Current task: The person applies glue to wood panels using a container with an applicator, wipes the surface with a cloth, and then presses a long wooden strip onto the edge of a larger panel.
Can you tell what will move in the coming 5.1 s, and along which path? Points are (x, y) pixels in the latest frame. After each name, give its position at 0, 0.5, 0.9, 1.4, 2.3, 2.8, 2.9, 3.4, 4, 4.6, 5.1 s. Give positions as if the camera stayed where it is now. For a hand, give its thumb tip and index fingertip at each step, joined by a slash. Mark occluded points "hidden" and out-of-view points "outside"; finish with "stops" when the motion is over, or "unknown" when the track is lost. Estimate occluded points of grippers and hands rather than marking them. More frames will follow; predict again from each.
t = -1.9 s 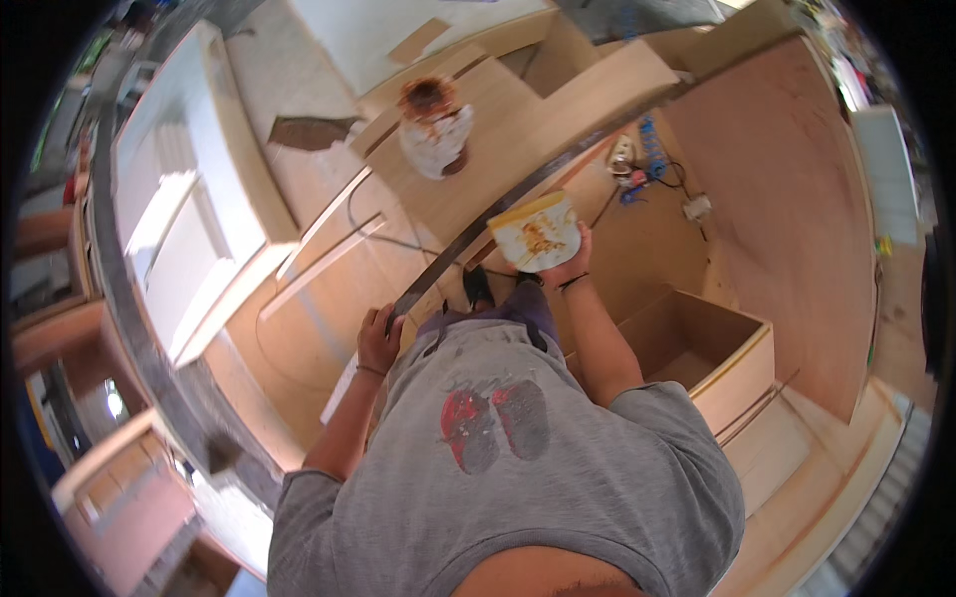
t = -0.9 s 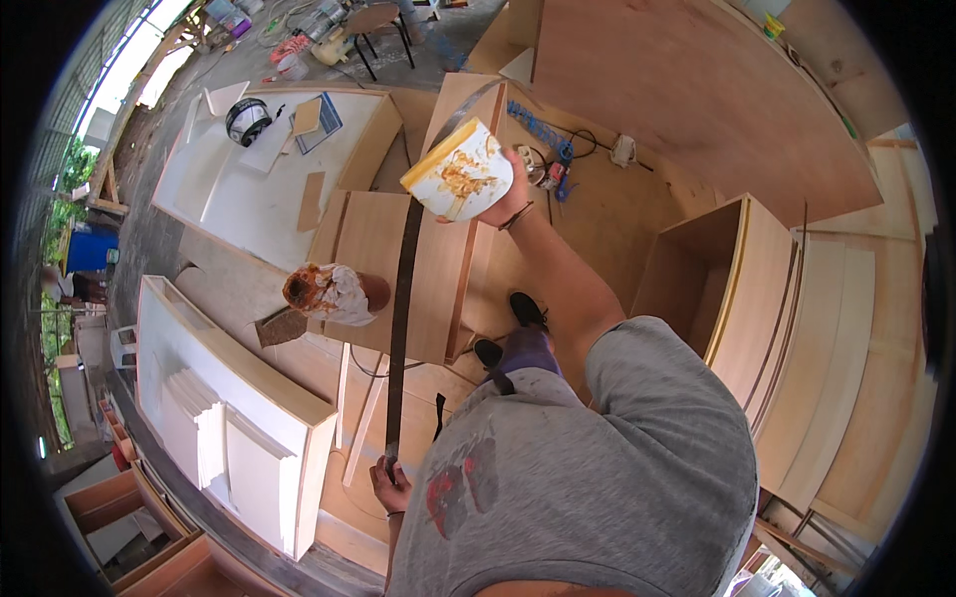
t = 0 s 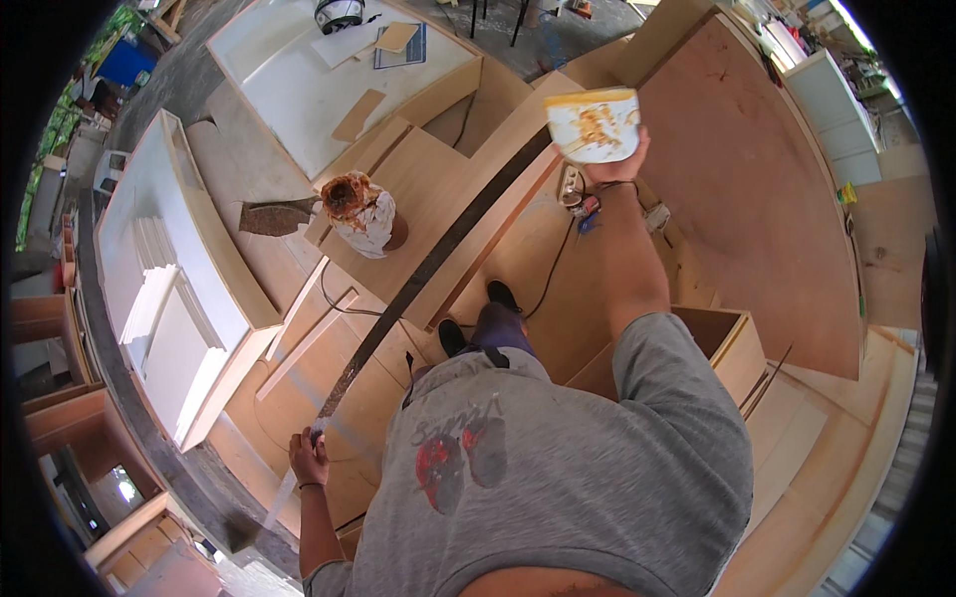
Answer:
long dark edge-banding strip: (441, 251) (455, 265) (493, 206) (497, 206) (462, 256) (465, 229) (455, 231) (407, 306) (378, 358) (370, 366) (375, 354)
white glue spreader with yellow edge: (595, 125) (640, 68) (590, 97) (580, 118) (598, 87) (587, 103) (576, 116) (515, 219) (455, 290) (463, 282) (573, 122)
left hand: (321, 437)/(307, 428) (381, 384)/(373, 377) (384, 411)/(372, 402) (365, 429)/(351, 419) (372, 422)/(364, 418) (346, 471)/(332, 464) (327, 500)/(311, 494) (287, 547)/(274, 540) (305, 581)/(295, 579) (308, 580)/(298, 577) (321, 495)/(309, 490)
right hand: (646, 129)/(610, 101) (608, 64)/(579, 71) (624, 87)/(594, 77) (610, 112)/(583, 105) (614, 77)/(600, 75) (620, 91)/(591, 85) (609, 106)/(580, 95) (555, 201)/(516, 195) (484, 268)/(447, 271) (499, 259)/(462, 251) (632, 107)/(584, 85)

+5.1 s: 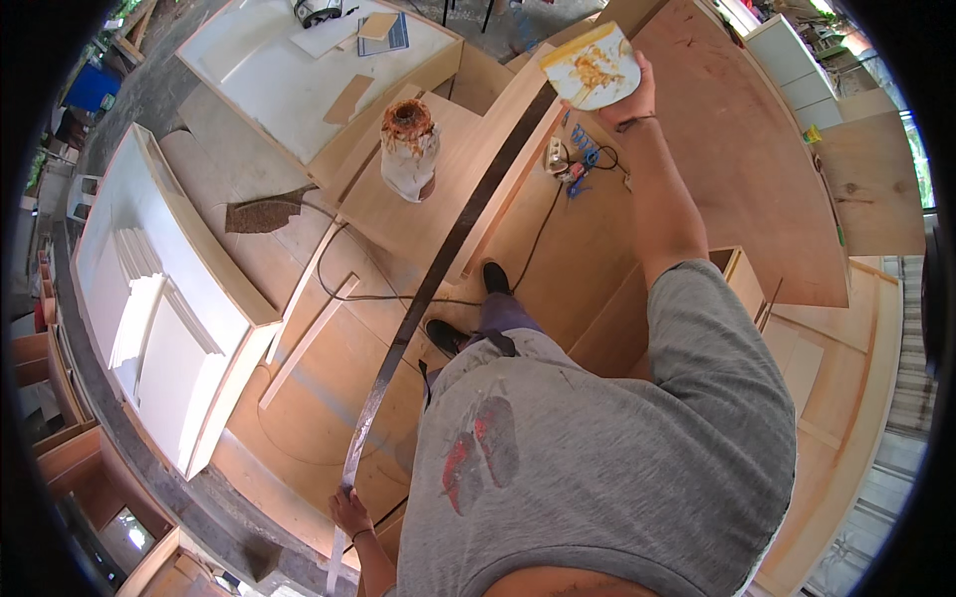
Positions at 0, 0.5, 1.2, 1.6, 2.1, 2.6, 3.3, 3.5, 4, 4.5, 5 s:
long dark edge-banding strip: (426, 291) (427, 272) (415, 334) (410, 324) (396, 348) (394, 346) (404, 337) (352, 389) (328, 416) (419, 251) (417, 282)
white glue spreader with yellow edge: (592, 69) (593, 52) (495, 208) (485, 228) (476, 249) (471, 257) (472, 251) (480, 233) (538, 157) (533, 138) (578, 137)
left hand: (354, 490)/(339, 487) (352, 482)/(338, 477) (355, 592)/(343, 590) outside outside outside outside (346, 596)/(334, 594) (322, 563)/(307, 559) (338, 515)/(321, 510) (367, 434)/(354, 426)
right hand: (641, 55)/(597, 41) (643, 39)/(598, 25) (528, 184)/(493, 187) (516, 206)/(478, 206) (510, 224)/(465, 230) (506, 232)/(465, 235) (505, 223)/(465, 231) (504, 215)/(472, 216) (581, 152)/(537, 132) (571, 125)/(534, 116) (617, 127)/(585, 113)

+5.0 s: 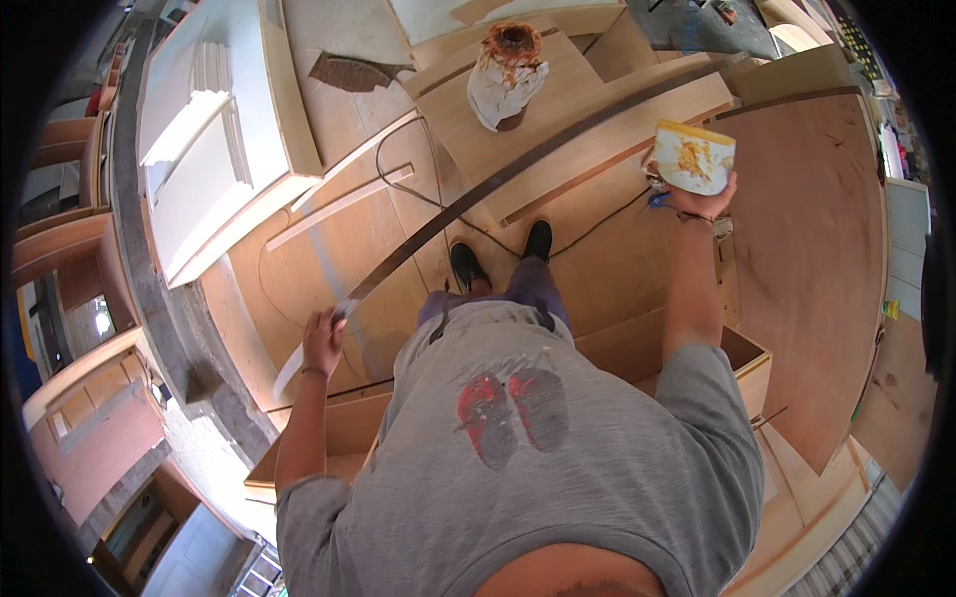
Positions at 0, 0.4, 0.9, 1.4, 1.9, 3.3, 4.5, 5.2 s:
long dark edge-banding strip: (463, 204) (522, 178) (565, 175) (560, 186) (536, 194) (523, 203) (542, 184) (535, 153)
white glue spreader with yellow edge: (693, 158) (680, 214) (637, 231) (556, 215) (539, 220) (539, 208) (614, 220) (650, 153)
left hand: (341, 321)/(334, 308) (445, 248)/(438, 232) (512, 219)/(509, 200) (499, 233)/(482, 210) (497, 232)/(487, 218) (503, 231)/(494, 217) (493, 229)/(485, 211) (361, 280)/(355, 257)
right hand: (736, 173)/(712, 141) (728, 235)/(699, 191) (685, 240)/(647, 208) (577, 213)/(553, 206) (525, 258)/(532, 220) (521, 243)/(526, 211) (665, 218)/(619, 193) (724, 193)/(679, 120)

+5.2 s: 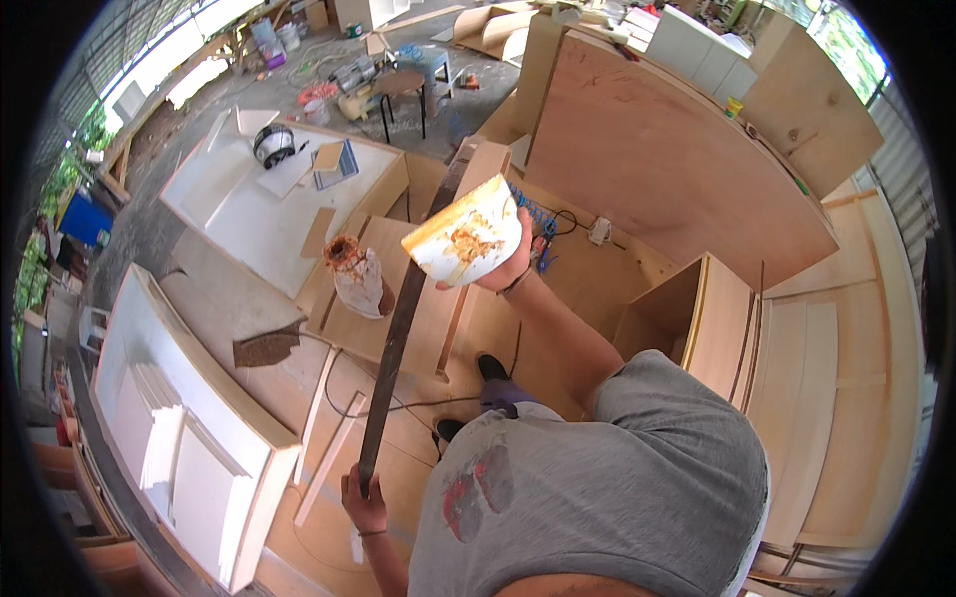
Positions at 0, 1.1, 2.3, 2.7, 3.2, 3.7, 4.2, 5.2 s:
long dark edge-banding strip: (408, 298) (468, 262) (706, 26) outside (653, 14) outside outside (678, 59)
white glue spreader with yellow edge: (466, 234) (662, 22) hidden hidden hidden outside (733, 11) (749, 67)
left hand: (374, 476)/(358, 463) (383, 459)/(367, 450) (523, 291)/(509, 279) (548, 216)/(539, 205) (576, 168)/(566, 160) (537, 218)/(527, 212) (545, 223)/(534, 217) (627, 129)/(616, 125)
right hand: (527, 206)/(462, 198) (735, 13)/outside unknown

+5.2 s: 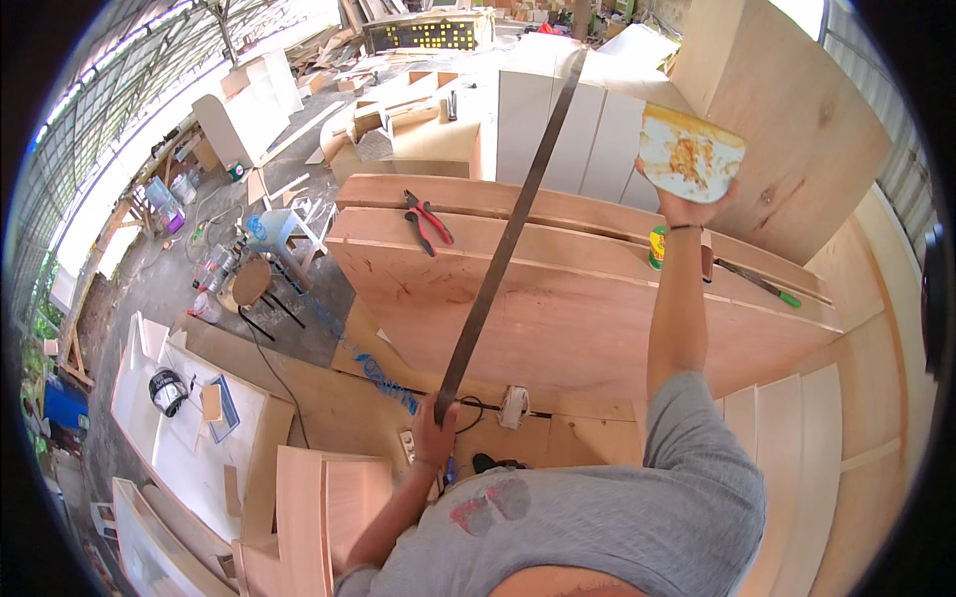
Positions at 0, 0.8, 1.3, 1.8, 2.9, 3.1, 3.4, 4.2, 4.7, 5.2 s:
long dark edge-banding strip: (508, 246) (469, 244) (339, 489) stops
white glue spreader with yellow edge: (689, 154) (642, 280) (483, 269) (361, 505) (320, 581) (325, 583) (325, 595) outside stops
left hand: (454, 408)/(440, 396) (478, 317)/(445, 293) (361, 579)/outside outside outside outside outside stops
right hand: (737, 184)/(700, 132) (673, 277)/(633, 253) (480, 288)/(425, 298) (377, 493)/(347, 483) (332, 585)/(322, 571) (335, 587)/(323, 575) outside/(318, 588) outside/(307, 596) stops

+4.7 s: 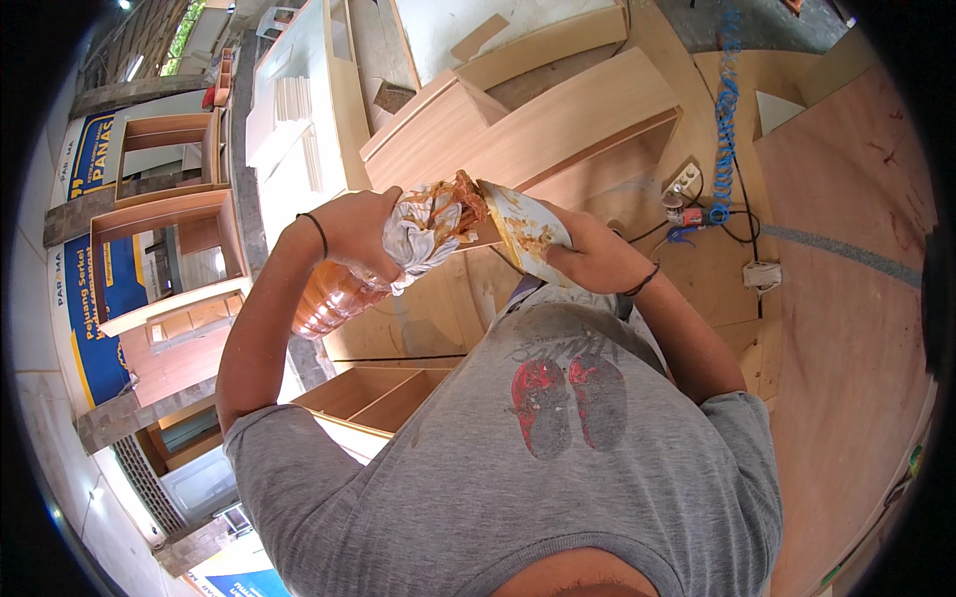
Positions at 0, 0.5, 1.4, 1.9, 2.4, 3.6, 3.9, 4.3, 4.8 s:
white glue spreader with yellow edge: (526, 231) (523, 226) (509, 168) (623, 210) (636, 187) (635, 160) (656, 149) (676, 138) (686, 138)
glue bottle wrapped in white cloth: (396, 251) (402, 250) (457, 211) (402, 176) (383, 197) (372, 213) stops
left hand: (392, 282)/(390, 213) (397, 282)/(392, 213) (434, 250)/(413, 197) (404, 191)/(365, 176) (396, 198)/(357, 190) (460, 316)/(446, 312) (462, 323)/(443, 315) (458, 325)/(442, 318) (462, 327)/(450, 322)
right hand: (554, 250)/(523, 204) (549, 244)/(518, 201) (533, 214)/(540, 141) (696, 253)/(643, 172) (656, 195)/(647, 167) (613, 189)/(624, 163) (630, 176)/(643, 149) (654, 164)/(664, 140) (667, 161)/(676, 138)

